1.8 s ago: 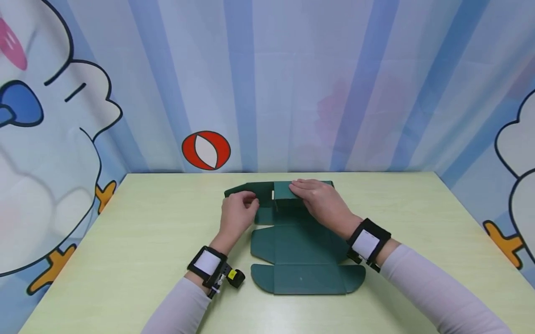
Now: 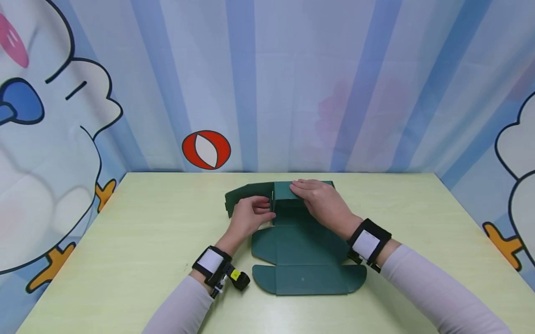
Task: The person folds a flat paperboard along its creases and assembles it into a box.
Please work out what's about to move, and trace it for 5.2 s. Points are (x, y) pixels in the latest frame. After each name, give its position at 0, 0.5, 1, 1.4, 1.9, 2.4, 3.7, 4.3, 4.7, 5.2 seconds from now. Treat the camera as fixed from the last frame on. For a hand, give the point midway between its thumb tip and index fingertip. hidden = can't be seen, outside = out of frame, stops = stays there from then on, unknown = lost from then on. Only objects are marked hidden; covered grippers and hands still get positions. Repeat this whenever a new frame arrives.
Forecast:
left hand: (272, 204) (277, 212) (279, 217) (281, 220) (279, 220) (271, 219) (251, 190) (250, 197) (253, 204) (256, 208)

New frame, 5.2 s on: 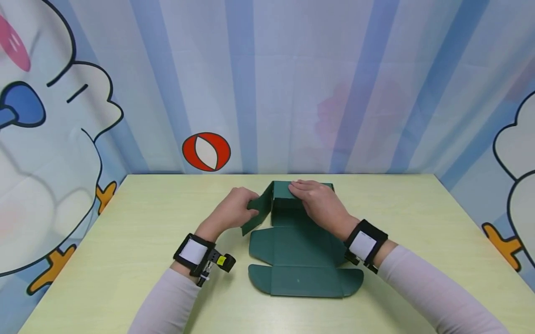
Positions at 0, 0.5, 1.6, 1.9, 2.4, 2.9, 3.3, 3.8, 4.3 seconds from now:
left hand: (256, 209) (265, 212) (280, 219) (276, 215) (282, 206) (279, 202) stops

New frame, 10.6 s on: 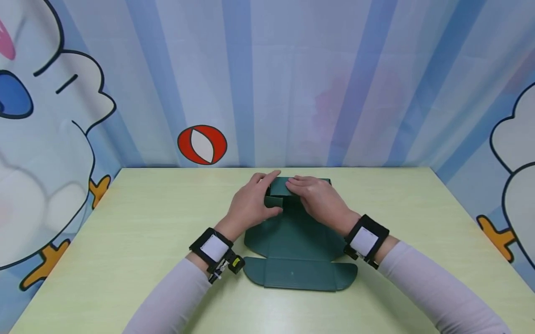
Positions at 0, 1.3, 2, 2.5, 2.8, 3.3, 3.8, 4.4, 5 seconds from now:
green paperboard box: (298, 225) (289, 229) (282, 233) (280, 233) (280, 233) (281, 232) (279, 231) (280, 226) (271, 215)
left hand: (279, 189) (274, 181) (269, 178) (268, 177) (269, 176) (268, 178) (278, 185) (265, 182) (244, 177)
right hand: (290, 188) (288, 191) (285, 193) (284, 193) (284, 193) (284, 193) (286, 193) (299, 187) (307, 191)

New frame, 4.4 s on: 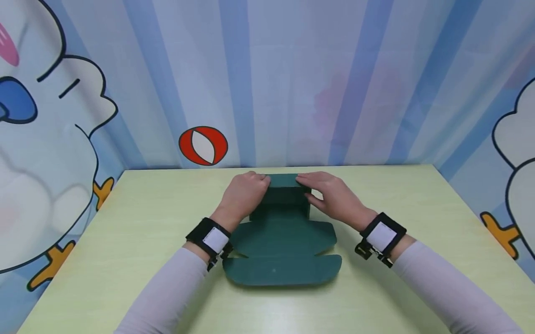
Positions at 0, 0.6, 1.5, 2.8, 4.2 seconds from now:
green paperboard box: (281, 225) (272, 214) (286, 224) (279, 206) hidden
left hand: (265, 182) (244, 177) (252, 182) (254, 200) unknown
right hand: (299, 186) (307, 190) (308, 180) (295, 191) unknown

